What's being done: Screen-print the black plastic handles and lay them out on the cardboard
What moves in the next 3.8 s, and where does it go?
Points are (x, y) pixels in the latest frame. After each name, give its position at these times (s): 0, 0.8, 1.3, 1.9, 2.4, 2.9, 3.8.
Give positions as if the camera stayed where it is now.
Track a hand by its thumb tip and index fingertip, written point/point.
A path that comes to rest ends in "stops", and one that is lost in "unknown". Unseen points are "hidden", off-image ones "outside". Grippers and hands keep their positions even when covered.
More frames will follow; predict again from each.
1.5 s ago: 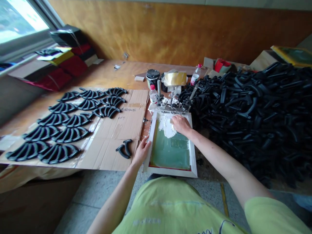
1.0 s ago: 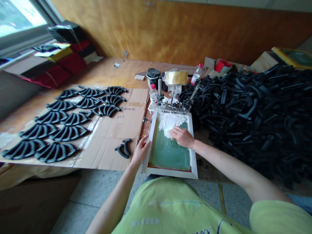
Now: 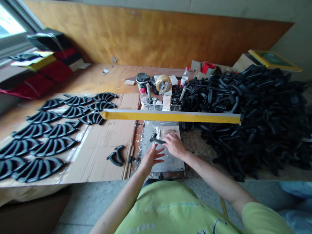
white wiping cloth: (173, 80) (173, 80) (173, 80) (147, 142) (162, 133) (152, 148) (173, 146)
black plastic handle: (157, 139) (153, 152) (150, 158) (150, 158) (150, 153) (146, 160) (148, 154)
left hand: (154, 143)/(159, 145) (151, 154)/(149, 158) (140, 107)/(140, 108) (134, 139)/(135, 141) (151, 155)/(147, 155) (147, 161)/(147, 160) (147, 160)/(147, 158)
right hand: (163, 145)/(163, 144) (190, 98)/(188, 98) unknown

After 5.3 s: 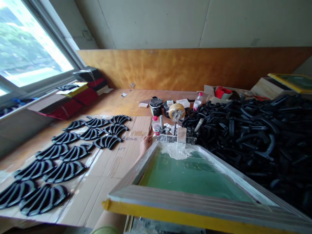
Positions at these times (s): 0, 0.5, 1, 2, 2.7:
screen-printing frame: (188, 177) (188, 177) (188, 177) (184, 216) (176, 196)
wooden squeegee: (181, 136) (181, 136) (181, 136) (181, 136) (177, 164)

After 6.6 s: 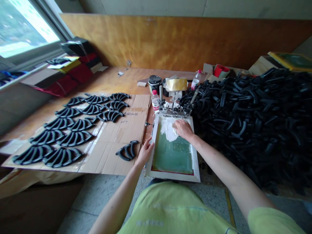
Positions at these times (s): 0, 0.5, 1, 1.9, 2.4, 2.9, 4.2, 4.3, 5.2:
screen-printing frame: (174, 147) (173, 148) (176, 141) (187, 119) (187, 119) (178, 144) (174, 147) (176, 146) (183, 119)
wooden squeegee: (175, 126) (174, 137) (178, 107) (178, 107) (178, 107) (178, 107) (175, 115) (176, 108) (176, 108)
bunch of black plastic handles: (129, 150) (129, 150) (129, 150) (129, 150) (129, 150) (129, 150) (129, 150) (129, 150) (121, 157)
black plastic handle: hidden hidden hidden (207, 144) (176, 136) hidden hidden hidden (126, 165)
right hand: (176, 128)/(175, 128) (177, 136)/(174, 137) (198, 112)/(198, 108) (214, 151)/(210, 148) (182, 138)/(178, 136) unknown

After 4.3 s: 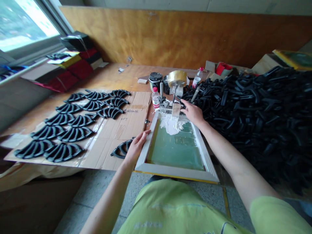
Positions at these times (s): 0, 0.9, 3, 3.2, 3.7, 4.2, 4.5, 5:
screen-printing frame: (175, 144) (184, 117) (184, 117) (184, 117) (184, 117) (181, 136) (174, 143) (173, 144)
wooden squeegee: (176, 110) (176, 110) (176, 110) (176, 110) (176, 110) (176, 110) (176, 114) (175, 130)
bunch of black plastic handles: (124, 149) (122, 151) (107, 124) stops
black plastic handle: hidden hidden hidden (207, 156) (177, 134) hidden hidden hidden
left hand: (147, 133)/(150, 132) (122, 158)/(128, 163) (118, 134)/(111, 130) (131, 139)/(127, 136) (145, 129)/(142, 126) (143, 122)/(150, 124) (154, 140)/(152, 134) (154, 140)/(153, 136)
right hand: (184, 110)/(183, 102) (135, 159)/(134, 155) (202, 150)/(202, 151) (207, 159)/(210, 156) (177, 136)/(173, 134) unknown

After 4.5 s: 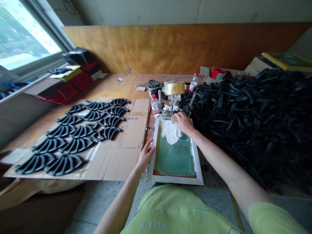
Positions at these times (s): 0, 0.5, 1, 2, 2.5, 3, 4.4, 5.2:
screen-printing frame: (175, 148) (174, 149) (178, 149) (184, 122) (184, 122) (179, 144) (180, 140) (182, 122)
wooden squeegee: (175, 119) (176, 135) (176, 116) (178, 110) stops
black plastic handle: hidden hidden hidden (200, 135) (184, 137) hidden hidden hidden
left hand: (155, 147)/(153, 140) (155, 147)/(154, 142) (151, 139)/(152, 136) unknown
right hand: (177, 122)/(175, 117) (179, 137)/(176, 140) (181, 115)/(179, 108) (200, 138)/(201, 136) (190, 138)/(187, 136) unknown

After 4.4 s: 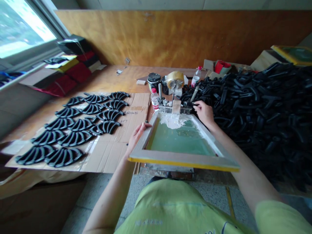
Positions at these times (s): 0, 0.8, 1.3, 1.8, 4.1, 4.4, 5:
screen-printing frame: (179, 136) (182, 119) (182, 119) (178, 142) (187, 119) (187, 119) (181, 129)
black plastic handle: hidden hidden (183, 133) hidden hidden (123, 160) (123, 160)
right hand: (192, 109)/(191, 105) (204, 138)/(200, 139) (184, 136)/(182, 134) unknown

